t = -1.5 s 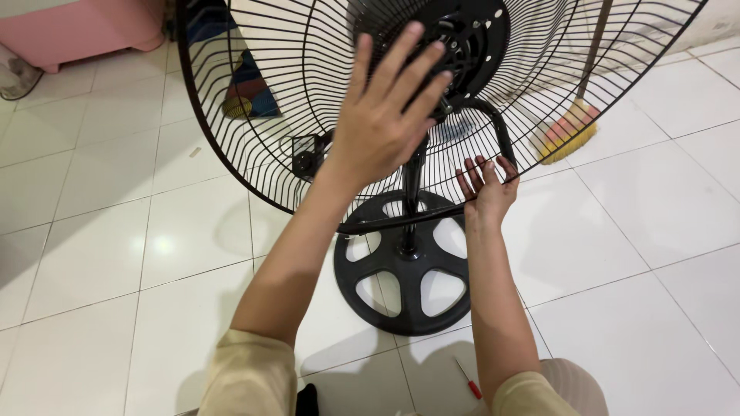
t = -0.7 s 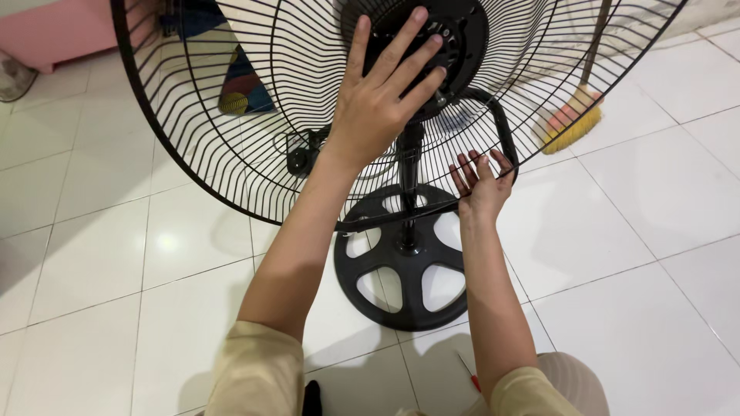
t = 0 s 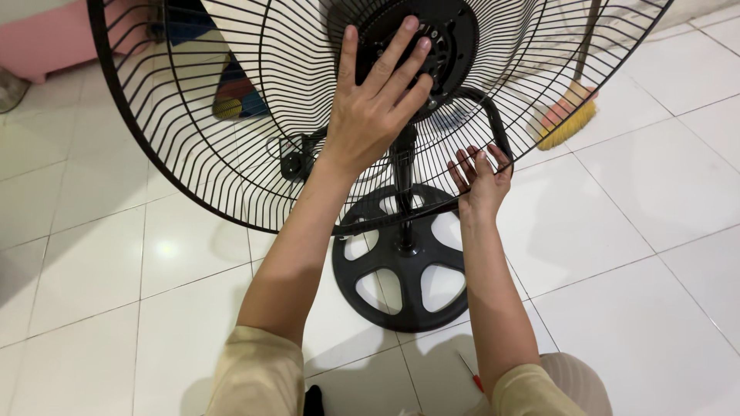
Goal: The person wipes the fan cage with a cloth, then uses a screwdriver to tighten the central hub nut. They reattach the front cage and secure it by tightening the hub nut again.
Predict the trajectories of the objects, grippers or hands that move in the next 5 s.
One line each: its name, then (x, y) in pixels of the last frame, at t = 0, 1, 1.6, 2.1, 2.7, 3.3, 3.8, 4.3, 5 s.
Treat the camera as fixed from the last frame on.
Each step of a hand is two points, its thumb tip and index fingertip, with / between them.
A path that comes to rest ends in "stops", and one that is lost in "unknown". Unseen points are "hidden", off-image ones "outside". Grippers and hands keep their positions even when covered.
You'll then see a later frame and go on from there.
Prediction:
left hand: (413, 86)/(418, 82) (422, 86)/(421, 87) (415, 87)/(421, 79) (419, 88)/(420, 79) (421, 88)/(423, 79) (424, 81)/(429, 74) (422, 82)/(429, 74) (423, 80)/(429, 72) (422, 80)/(439, 57)
right hand: (482, 152)/(491, 148) (495, 164)/(498, 158) (499, 159)/(503, 155) stops

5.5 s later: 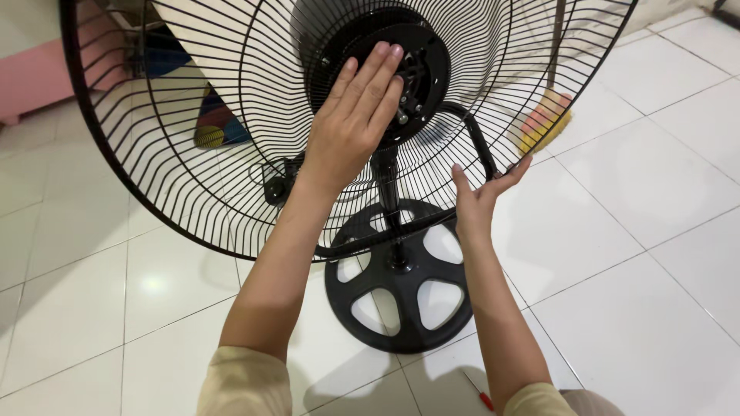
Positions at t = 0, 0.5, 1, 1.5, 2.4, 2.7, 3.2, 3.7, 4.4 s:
left hand: (385, 99)/(395, 76) (390, 101)/(398, 79) (392, 102)/(399, 80) (385, 98)/(396, 77) (386, 96)/(394, 79) (389, 100)/(393, 77) (397, 128)/(399, 75) (390, 132)/(397, 73) (385, 117)/(393, 77)
right hand: (455, 163)/(528, 155) (415, 113)/(467, 57) (420, 79)/(469, 13) (429, 66)/(454, 5) (430, 57)/(445, 1) (430, 56)/outside (436, 53)/outside (429, 50)/(445, 1) (435, 59)/(450, 2)

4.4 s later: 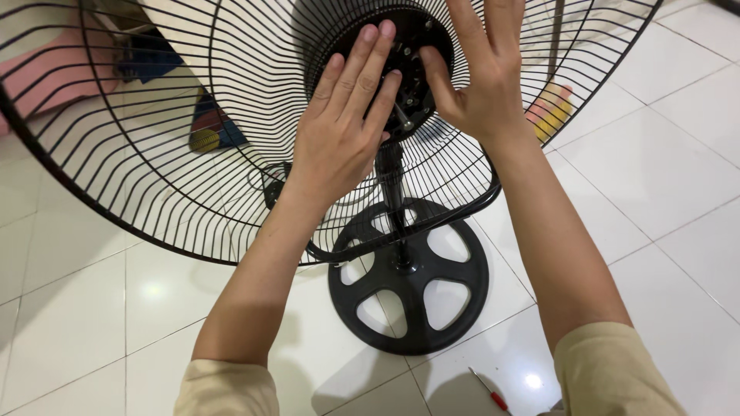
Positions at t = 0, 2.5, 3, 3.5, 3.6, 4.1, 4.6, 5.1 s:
black wire fan cage: (347, 92) hidden (471, 58) (327, 66) (337, 68) (351, 68) (356, 68) (357, 69)
right hand: (432, 52)/outside outside unknown

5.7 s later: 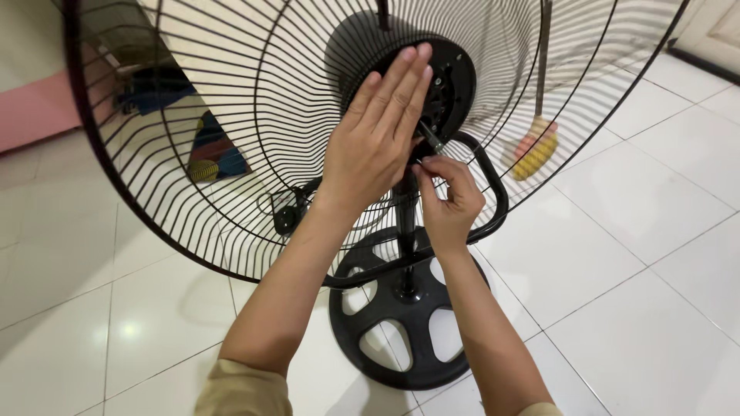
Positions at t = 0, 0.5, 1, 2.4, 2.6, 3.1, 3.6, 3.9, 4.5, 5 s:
black wire fan cage: (382, 110) (376, 112) (378, 111) (382, 113) (380, 114) (375, 112) (371, 114) (364, 113) (426, 174) (430, 174)
small silver screw: (416, 162) (410, 161) (414, 158) (413, 159) (412, 160) (411, 158) (413, 158) (413, 156) (421, 147) (425, 144)
left hand: (402, 126)/(415, 65) (394, 116)/(415, 72) (402, 130)/(418, 65) (401, 131)/(422, 68) (397, 155)/(419, 77) (399, 159)/(419, 74) (401, 153)/(417, 73) (403, 153)/(418, 69) (397, 157)/(394, 114) (396, 155)/(401, 119)
right hand: (418, 168)/(426, 162) (411, 168)/(420, 164) (415, 168)/(422, 164) (418, 168)/(419, 159) (417, 167)/(420, 159) (418, 167)/(417, 156) (427, 172)/(425, 155) (494, 205)/(498, 192) (573, 355)/(583, 348) outside

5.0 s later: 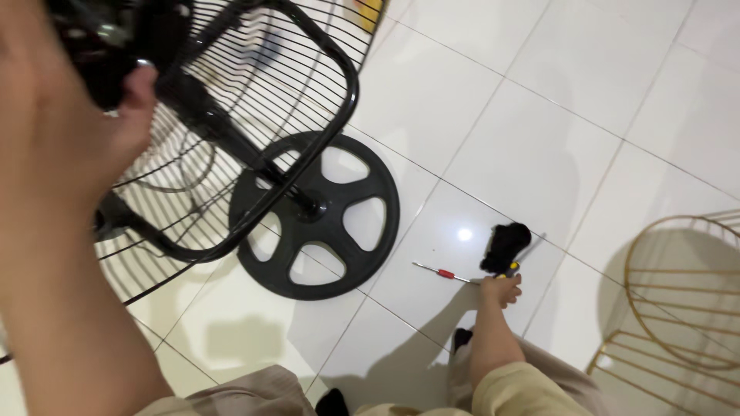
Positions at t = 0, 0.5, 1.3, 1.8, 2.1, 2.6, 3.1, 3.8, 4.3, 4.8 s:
black wire fan cage: (191, 104) (47, 105) outside outside outside outside outside outside outside outside
small silver screw: (143, 62) (115, 79) (78, 128) (77, 128) (83, 136) (87, 137) (88, 136) (88, 148) (86, 133) (89, 137)
black and yellow screwdriver: (513, 267) (464, 158) (209, 248) (205, 254) (201, 261) (193, 278) (198, 281) (203, 281) (217, 267) (226, 260)
left hand: (114, 102)/(46, 37) (88, 107)/outside (80, 121)/outside (77, 130)/outside (90, 133)/outside (56, 113)/outside (100, 126)/outside (106, 137)/outside (102, 124)/outside (99, 123)/outside
right hand: (491, 273)/(524, 274) (450, 176)/(462, 173) (314, 230)/(306, 199) (322, 227)/(314, 197) (320, 227)/(312, 197) (320, 236)/(311, 205) (318, 239)/(313, 209) (319, 238)/(311, 209) (332, 232)/(326, 195) (314, 248)/(298, 207)

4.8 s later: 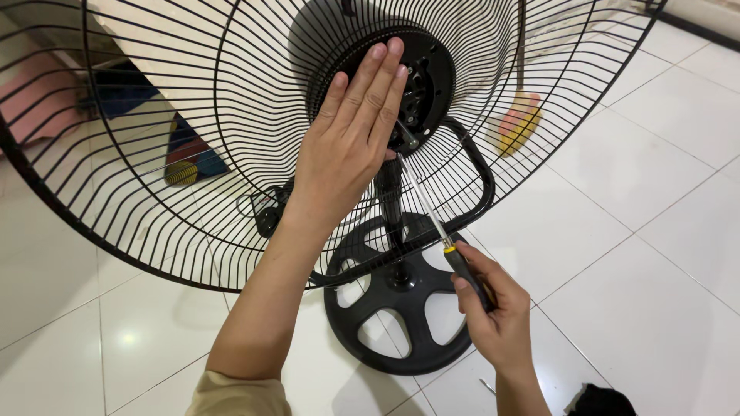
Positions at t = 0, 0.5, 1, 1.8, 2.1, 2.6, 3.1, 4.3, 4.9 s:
black and yellow screwdriver: (449, 246) (449, 248) (447, 248) (445, 251) (443, 252) (445, 254) (443, 254) (424, 161) (432, 151)
left hand: (392, 148)/(394, 69) (392, 147)/(395, 68) (384, 139)/(400, 68) (372, 128)/(399, 64) (372, 129)/(401, 64) (370, 131)/(401, 65) (389, 136)/(398, 66) (380, 124)/(398, 59) (383, 128)/(402, 63)
right hand: (459, 282)/(462, 247) (459, 279)/(461, 246) (463, 282)/(460, 247) (458, 286)/(458, 249) (455, 289)/(459, 252) (473, 290)/(463, 263) (450, 294)/(458, 268) (392, 162)/(397, 151) (397, 154)/(400, 151)

